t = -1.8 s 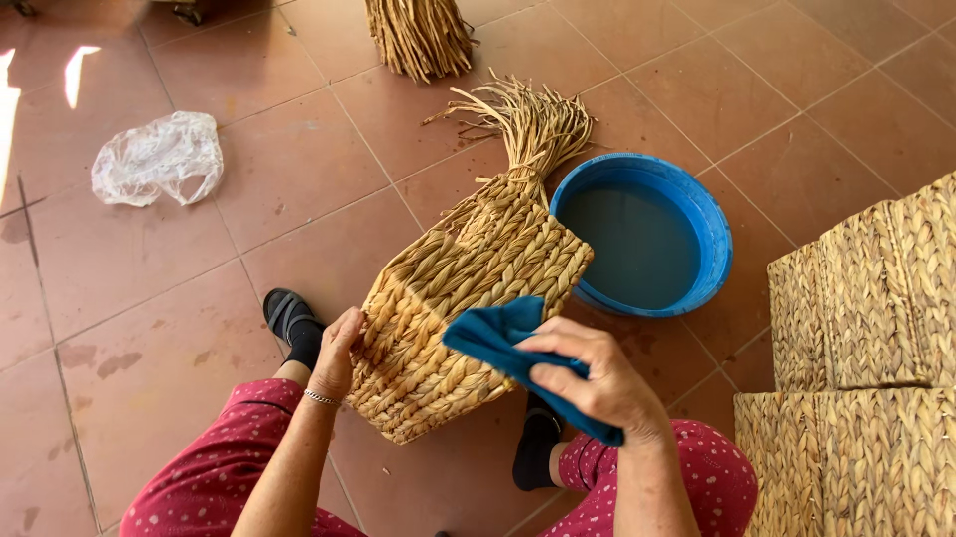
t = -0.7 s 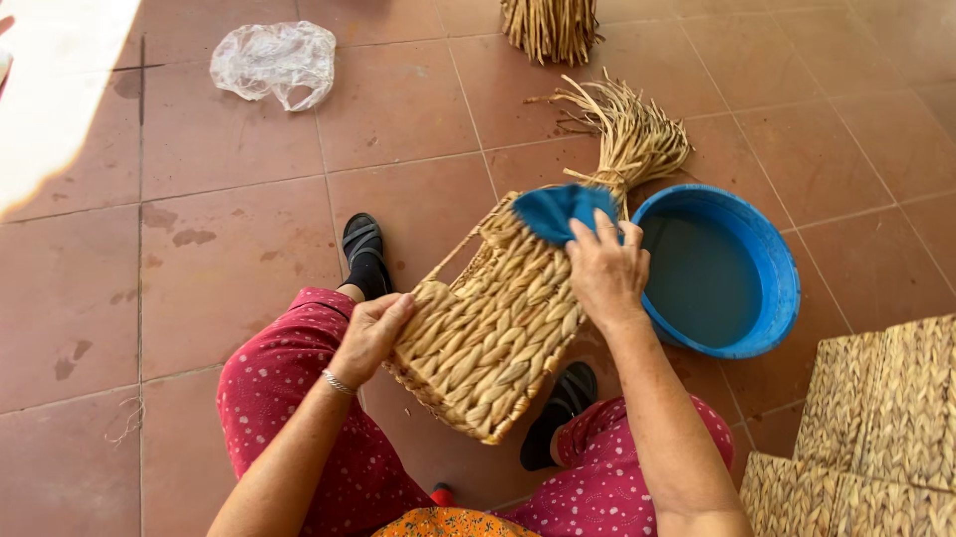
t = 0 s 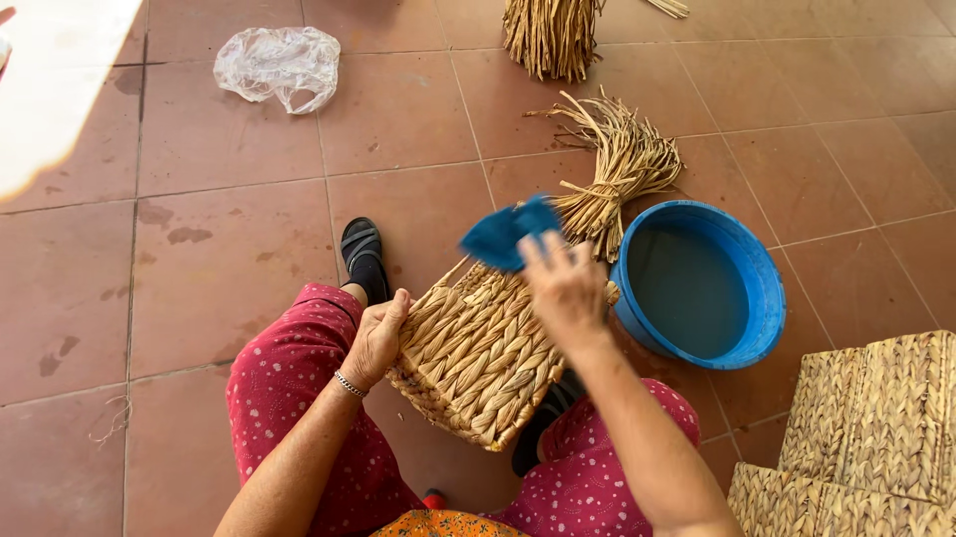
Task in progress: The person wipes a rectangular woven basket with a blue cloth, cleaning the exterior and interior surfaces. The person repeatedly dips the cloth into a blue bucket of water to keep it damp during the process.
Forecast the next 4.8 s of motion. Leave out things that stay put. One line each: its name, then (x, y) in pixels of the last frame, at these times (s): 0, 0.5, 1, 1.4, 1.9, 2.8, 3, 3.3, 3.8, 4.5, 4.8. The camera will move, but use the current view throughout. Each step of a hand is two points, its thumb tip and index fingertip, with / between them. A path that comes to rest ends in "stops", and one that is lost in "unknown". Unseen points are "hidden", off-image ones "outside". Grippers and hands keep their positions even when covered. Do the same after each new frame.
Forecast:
rectangular woven basket: (490, 340) (521, 330) (498, 357) (543, 331) (478, 337) (509, 311) (535, 324) (519, 346) (535, 332) (546, 341) (526, 285)
blue cloth: (511, 236) (434, 368) (556, 243) (429, 380) (548, 263) (440, 357) (434, 347) (493, 274) (482, 286) (672, 311) (672, 327)
left hand: (401, 289)/(431, 309) (383, 289)/(443, 315) (432, 307)/(443, 325) (418, 280)/(455, 308) (418, 284)/(426, 297) (395, 277)/(419, 298) (396, 270)/(440, 299) (420, 283)/(450, 302) (433, 291)/(439, 311) (505, 288)/(505, 291) (538, 359)/(521, 361)
right hand: (532, 267)/(528, 242) (434, 426)/(423, 390) (558, 282)/(562, 255) (462, 418)/(442, 390) (548, 298)/(548, 272) (476, 396)/(460, 365) (460, 381)/(439, 359) (512, 285)/(503, 266) (495, 332)/(484, 307) (681, 309)/(684, 292) (685, 324)/(687, 312)

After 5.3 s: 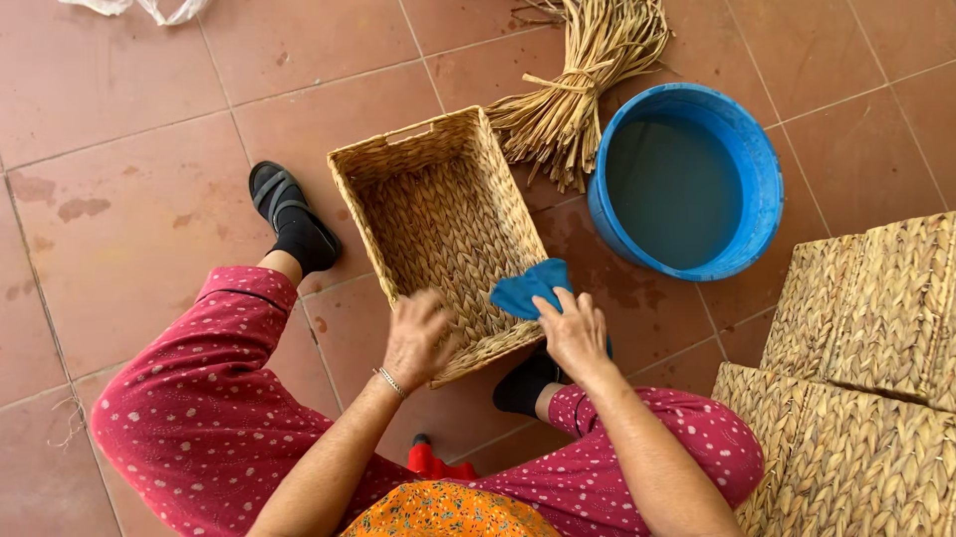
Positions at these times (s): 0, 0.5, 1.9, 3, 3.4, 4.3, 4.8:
blue cloth: (535, 291) (532, 277) (551, 317) (383, 314) (397, 374) (433, 384) (529, 335)
left hand: (450, 334)/(440, 317) (405, 302)/(365, 269) (403, 297)/(367, 275) (332, 298)/(372, 284) (395, 291)/(365, 273) (410, 300)/(370, 281) (412, 321)/(383, 300)
right hand: (544, 319)/(538, 298) (543, 298)/(546, 266) (570, 334)/(559, 312) (393, 334)/(378, 309) (425, 403)/(397, 381) (466, 407)/(440, 385) (550, 333)/(537, 316)

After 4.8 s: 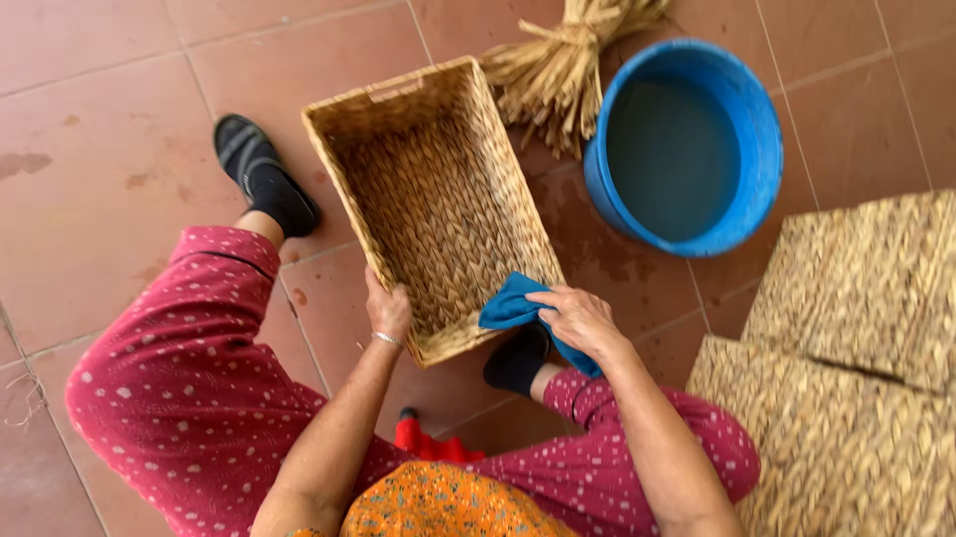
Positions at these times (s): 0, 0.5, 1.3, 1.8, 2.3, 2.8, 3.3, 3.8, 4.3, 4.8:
rectangular woven basket: (433, 209) (437, 221) (445, 222) (461, 226) (452, 222) (457, 224) (454, 222) (447, 227) (447, 227) (439, 225)
blue cloth: (523, 309) (478, 93) (543, 245) (487, 148) (357, 106) (478, 79) (518, 175) (539, 278) (569, 299) (505, 174)
left hand: (399, 287)/(367, 264) (400, 286)/(370, 258) (406, 287)/(376, 257) (405, 285)/(374, 241) (404, 280)/(371, 239) (406, 280)/(372, 239) (406, 282)/(374, 240) (400, 290)/(368, 247) (397, 293)/(366, 248) (397, 294)/(362, 255)
right hand: (545, 309)/(532, 290) (480, 115)/(498, 79) (548, 273)/(567, 239) (507, 188)/(499, 148) (401, 98)/(362, 89) (507, 103)/(503, 57) (531, 203)/(526, 164) (554, 308)/(546, 272) (561, 296)/(559, 276) (507, 218)/(500, 191)

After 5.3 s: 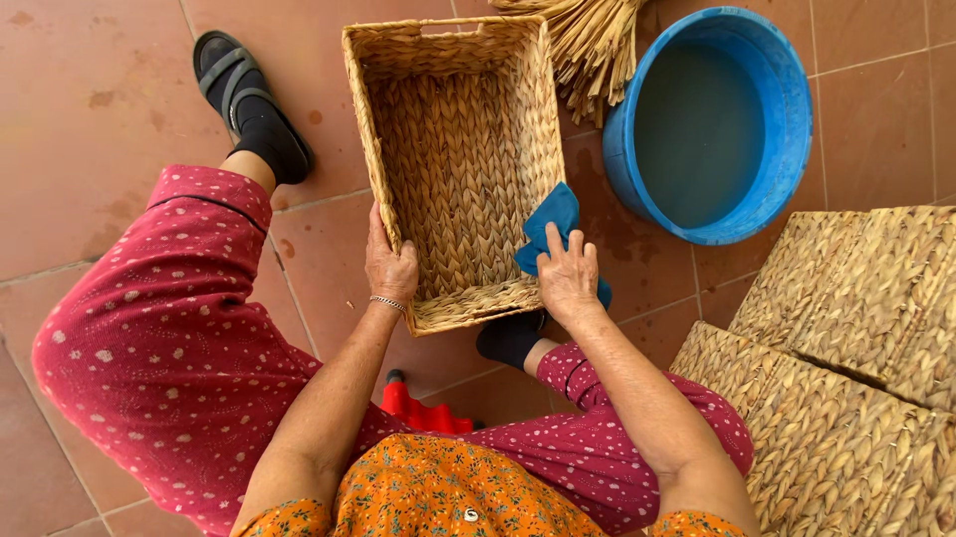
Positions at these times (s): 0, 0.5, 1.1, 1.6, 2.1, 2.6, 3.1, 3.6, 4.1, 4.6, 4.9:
blue cloth: (553, 228) (496, 287) (454, 236) (398, 198) (438, 282) (419, 116) (443, 232) (442, 179) (458, 175) (448, 262) (405, 166)
left hand: (407, 243)/(373, 198) (410, 235)/(377, 196) (398, 217)/(384, 200) (376, 207)/(376, 195) (388, 211)/(376, 196) (393, 211)/(378, 195) (395, 216)/(378, 199) stops
right hand: (547, 270)/(549, 261) (486, 284)/(490, 282) (450, 211)/(446, 214) (396, 191)/(403, 188) (423, 263)/(424, 259) (428, 166)/(417, 133) (457, 259)/(443, 252) (476, 185)/(457, 183) (478, 212)/(457, 193) (480, 277)/(459, 277) (442, 188)/(417, 178)

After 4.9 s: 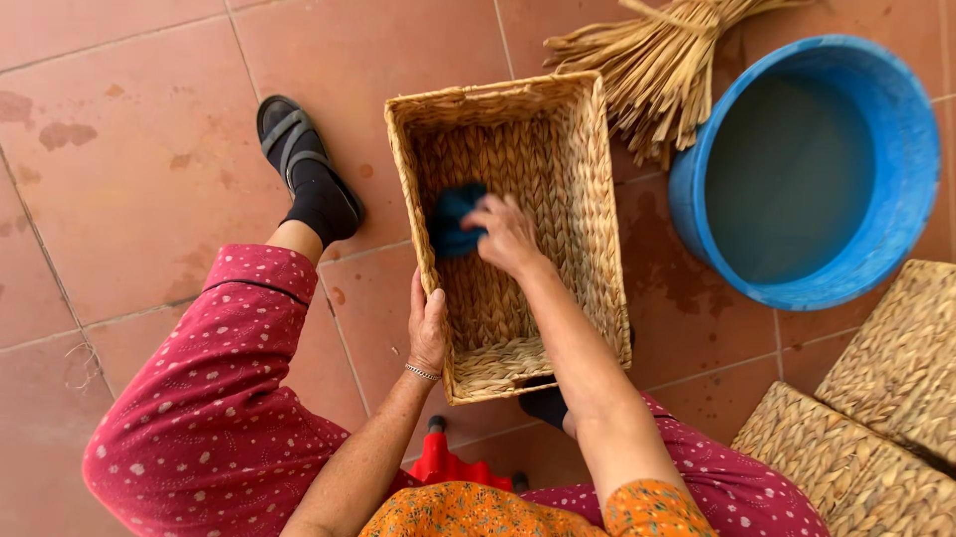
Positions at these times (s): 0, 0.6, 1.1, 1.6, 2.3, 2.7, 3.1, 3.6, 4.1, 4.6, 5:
blue cloth: (456, 219) (476, 323) (520, 247) (528, 164) (551, 299) (520, 179) (531, 250) (456, 220) (458, 254) (452, 166) (519, 157)
right hand: (494, 241)/(468, 231) (490, 347)/(474, 348) (537, 272)/(525, 267) (533, 231)/(530, 177) (530, 313)/(561, 289) (498, 185)/(522, 163) (521, 263)/(535, 244) (481, 264)/(463, 238) (484, 283)/(461, 274) (487, 200)/(454, 177) (525, 190)/(516, 165)

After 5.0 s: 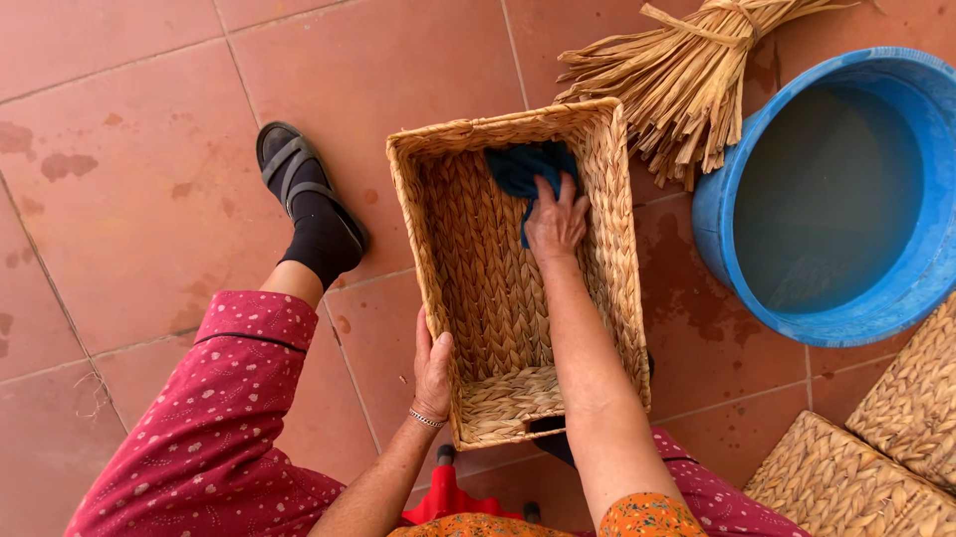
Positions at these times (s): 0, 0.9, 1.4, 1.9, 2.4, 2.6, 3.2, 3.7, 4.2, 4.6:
blue cloth: (530, 173) (558, 312) (521, 340) (592, 281) (653, 359) (644, 365) (650, 367) (619, 179) (635, 325) (577, 366)
left hand: (444, 335)/(427, 302) (440, 330)/(422, 294) (438, 328)/(421, 296) (447, 335)/(423, 298) (458, 332)/(418, 294) (456, 336)/(428, 295) (459, 334)/(431, 293) (456, 328)/(427, 288) (458, 325)/(434, 291) (412, 322)/(443, 284)
right hand: (537, 208)/(527, 182) (551, 341)/(561, 319) (508, 356)/(514, 329) (604, 329)/(594, 316) (659, 385)/(659, 353) (652, 389)/(664, 357) (657, 385)/(667, 362) (607, 234)/(643, 176) (634, 364)/(664, 318) (592, 402)/(595, 355)

